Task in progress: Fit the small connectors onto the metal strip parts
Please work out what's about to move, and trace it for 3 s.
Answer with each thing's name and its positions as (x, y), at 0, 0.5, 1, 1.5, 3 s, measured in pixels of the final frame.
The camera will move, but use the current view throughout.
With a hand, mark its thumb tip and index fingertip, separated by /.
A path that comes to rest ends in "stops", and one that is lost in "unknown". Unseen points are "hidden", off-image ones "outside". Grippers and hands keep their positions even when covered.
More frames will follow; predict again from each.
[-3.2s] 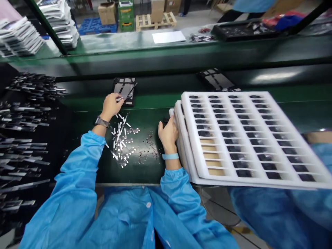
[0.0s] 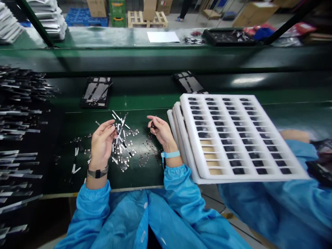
black and silver flex strip: (120, 136) (126, 131) (133, 134) (136, 140) (137, 154)
small black connector: (153, 125) (153, 128) (149, 131) hidden (138, 140)
left hand: (115, 127)/(114, 123) (113, 126)/(111, 122) (116, 127)/(114, 123) (123, 129)/(123, 126) (139, 139)/(138, 137)
right hand: (152, 118)/(149, 117) (151, 121)/(149, 125) (145, 126)/(145, 127) (143, 127)/(144, 130) (137, 141)/(139, 142)

